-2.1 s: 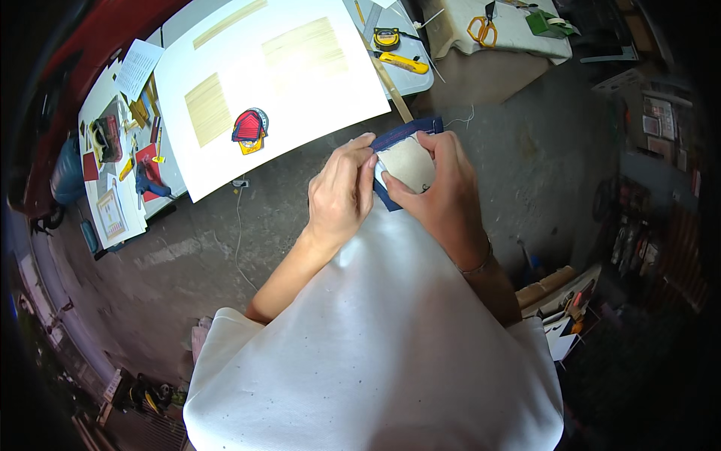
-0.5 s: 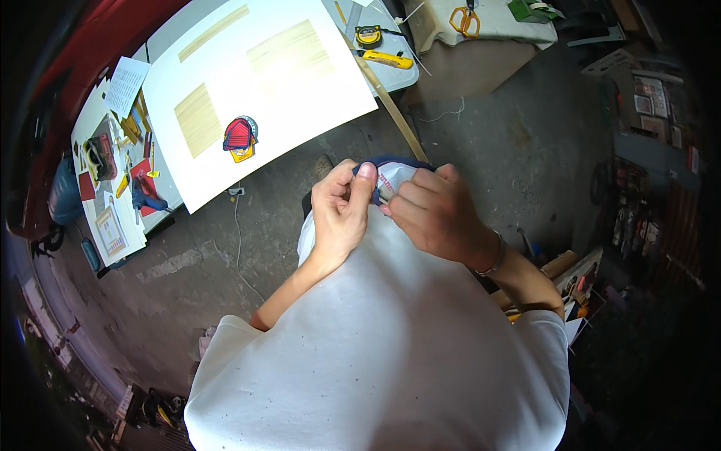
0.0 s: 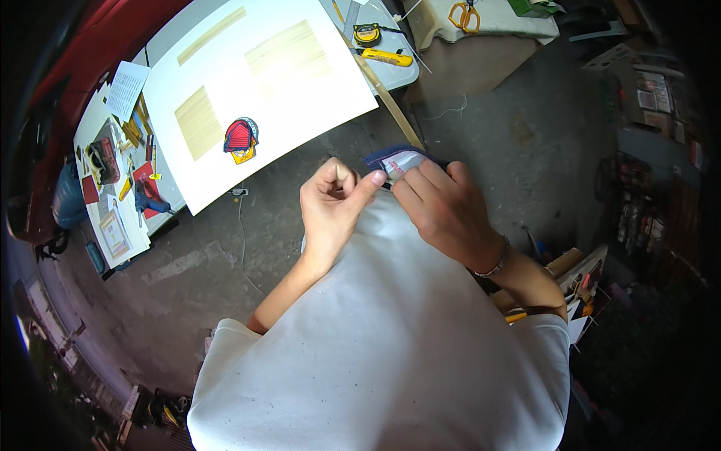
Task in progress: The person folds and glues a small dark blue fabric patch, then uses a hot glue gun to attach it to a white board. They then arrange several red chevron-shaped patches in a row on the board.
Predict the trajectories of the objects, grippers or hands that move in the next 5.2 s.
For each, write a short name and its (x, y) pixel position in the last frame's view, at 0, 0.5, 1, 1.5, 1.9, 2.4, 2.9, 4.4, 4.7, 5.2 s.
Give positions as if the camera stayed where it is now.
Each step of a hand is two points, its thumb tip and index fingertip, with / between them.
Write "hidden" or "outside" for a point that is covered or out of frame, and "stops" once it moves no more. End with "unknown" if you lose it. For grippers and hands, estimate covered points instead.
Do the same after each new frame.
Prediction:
dark blue fabric patch: (397, 165) (383, 158) (394, 182) (396, 188) (394, 188) (379, 153) (383, 151) (341, 160) (347, 162) (366, 196)
beige cardboard piece: (386, 201) (389, 201) (391, 200) (385, 212) (386, 203) (389, 161) (385, 164) (345, 166) (345, 163) (361, 191)
left hand: (378, 166)/(350, 188) (383, 170)/(363, 180) (376, 193)/(370, 202) (366, 198)/(362, 210) (360, 184)/(358, 191) (373, 174)/(346, 138) (355, 164)/(350, 146) (330, 136)/(329, 123) (374, 167)/(346, 125) (382, 203)/(367, 159)
right hand: (404, 189)/(415, 201) (400, 182)/(405, 188) (399, 204)/(417, 206) (394, 223)/(412, 222) (389, 209)/(402, 208) (398, 132)/(399, 149) (391, 138)/(399, 146) (382, 147)/(373, 125) (383, 143)/(371, 121) (393, 178)/(399, 167)

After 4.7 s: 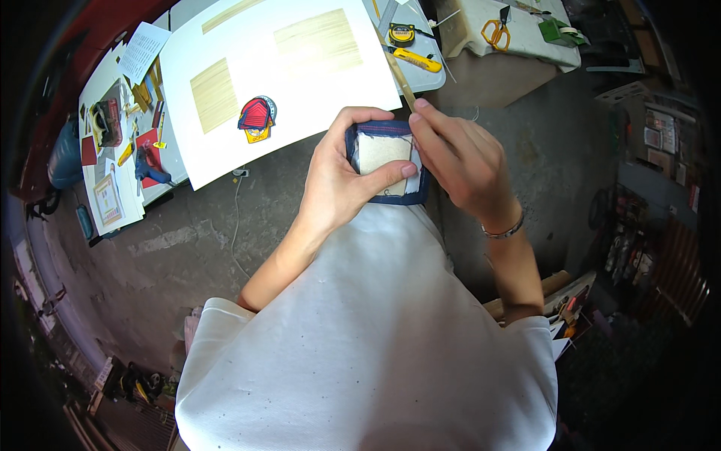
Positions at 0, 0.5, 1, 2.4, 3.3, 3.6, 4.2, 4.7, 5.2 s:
dark blue fabric patch: (385, 158) (398, 195) (394, 204) (396, 158) (406, 165) (407, 172) (403, 170) (424, 182) (406, 159)
beige cardboard piece: (383, 158) (393, 189) (388, 199) (402, 159) (413, 165) (415, 171) (404, 169) (425, 181) (416, 151)
left hand: (412, 167)/(390, 120) (412, 203)/(403, 158) (409, 199)/(399, 168) (389, 132)/(384, 121) (399, 129)/(396, 129) (405, 144)/(402, 141) (379, 151)/(375, 133) (400, 142)/(404, 141) (394, 164)/(385, 138)
right hand: (422, 144)/(418, 122) (426, 180)/(435, 171) (420, 188)/(430, 188) (414, 136)/(418, 116) (433, 127)/(433, 122) (436, 124)/(425, 140) (432, 131)/(423, 146) (455, 121)/(430, 143) (406, 175)/(438, 129)

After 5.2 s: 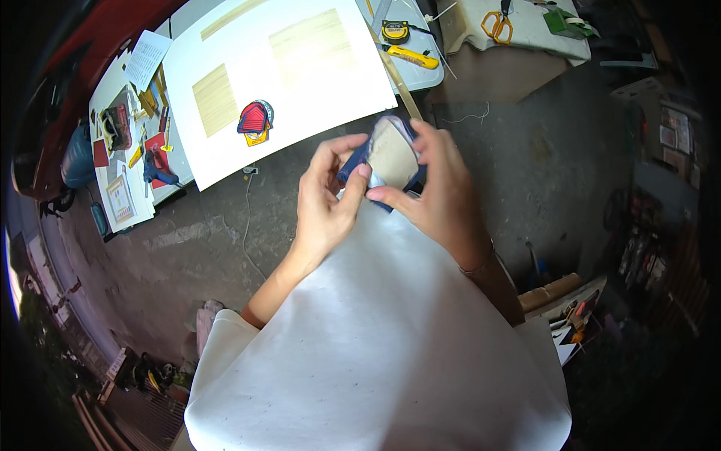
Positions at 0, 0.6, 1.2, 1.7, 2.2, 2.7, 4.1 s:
dark blue fabric patch: (383, 165) (395, 246) (413, 342) (390, 323) (372, 311) (360, 314) (321, 222)
beige cardboard piece: (393, 156) hidden hidden (429, 271) (428, 289) (420, 297) (357, 239)
left hand: (371, 170)/(363, 144) (388, 259)/(370, 203) (385, 356)/(389, 315) (345, 323)/(349, 296) (317, 316)/(318, 303) (317, 326)/(310, 306) (269, 240)/(265, 246)
right hand: (383, 181)/(416, 132) (390, 267)/(392, 227) (458, 361)/(453, 324) (468, 322)/(470, 326) (470, 335)/(476, 343) (464, 339)/(480, 344) (338, 279)/(359, 211)

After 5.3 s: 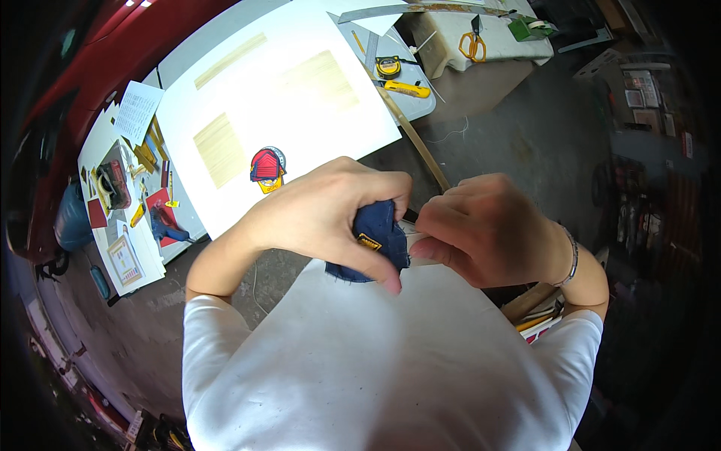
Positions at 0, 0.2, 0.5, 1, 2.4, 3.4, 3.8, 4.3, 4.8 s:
dark blue fabric patch: (374, 239) (380, 266) (393, 316) (396, 287) (424, 210) (455, 267) (450, 273) (370, 203) (386, 193)
beige cardboard piece: (418, 242) (423, 272) (430, 316) (419, 285) (463, 226) (492, 267) (505, 129) (396, 94) (387, 102)
left hand: (392, 286)/(388, 221) (399, 281)/(363, 255) (382, 309)/(353, 293) (394, 298)/(395, 275) (439, 248)/(411, 244) (458, 305)/(445, 304) (421, 288)/(396, 287) (332, 188)/(333, 187) (358, 181)/(346, 182)
right hand: (412, 254)/(439, 236) (420, 262)/(460, 256) (419, 312)/(464, 302) (418, 290)/(449, 286) (440, 191)/(456, 209) (485, 270)/(503, 242) (504, 114)/(515, 113) (402, 84)/(409, 73) (401, 174)/(393, 160)

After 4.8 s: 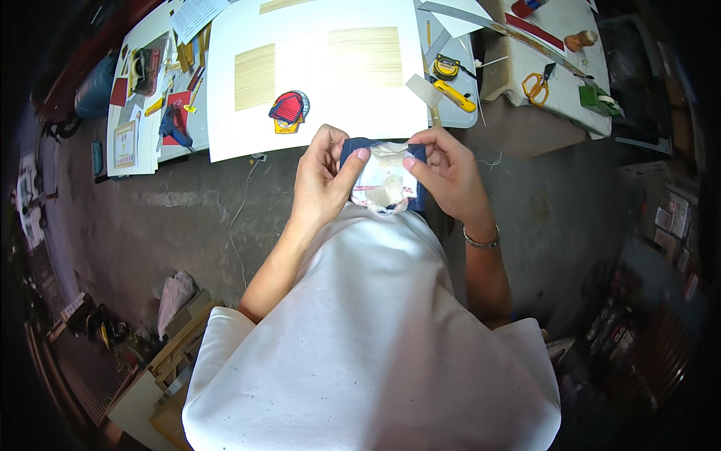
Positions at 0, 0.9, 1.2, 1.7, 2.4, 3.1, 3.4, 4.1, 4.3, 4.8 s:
dark blue fabric patch: (383, 176) (407, 215) (411, 210) (412, 213) (407, 168) (422, 150) (414, 148) (425, 131) (427, 132) (421, 128)
left hand: (362, 152)/(351, 148) (405, 190)/(402, 154) (407, 180)/(405, 167) (404, 182)/(392, 179) (401, 181)/(396, 156) (412, 197)/(409, 178) (401, 172)/(396, 175) (412, 182)/(406, 158) (412, 173)/(404, 153) (398, 158)/(383, 163)
right hand: (407, 165)/(405, 147) (435, 185)/(436, 168) (438, 182)/(438, 166) (444, 170)/(445, 171) (427, 178)/(424, 173) (449, 164)/(461, 152) (436, 187)/(436, 178) (438, 175)/(444, 164) (445, 170)/(447, 162) (447, 160)/(452, 151)

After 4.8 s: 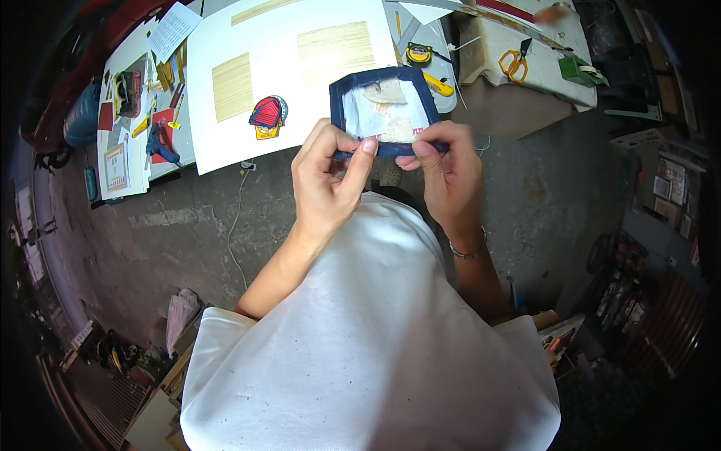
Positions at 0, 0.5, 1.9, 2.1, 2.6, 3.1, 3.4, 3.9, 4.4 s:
dark blue fabric patch: (386, 112) (395, 95) (396, 101) (398, 113) (384, 161) (396, 155) (393, 128) (386, 130) (391, 140)
left hand: (368, 144)/(353, 151) (377, 135)/(352, 106) (390, 140)/(384, 119) (395, 152)/(386, 127) (374, 148)/(367, 113) (348, 137)/(354, 118) (373, 134)/(362, 124) (367, 131)/(356, 116) (370, 134)/(363, 117)
right hand: (417, 140)/(422, 130) (424, 131)/(440, 103) (444, 122)/(435, 126) (440, 119)/(432, 124) (427, 135)/(418, 122) (435, 165)/(423, 158) (392, 184)/(399, 187) (406, 152)/(426, 122) (406, 155)/(421, 127)

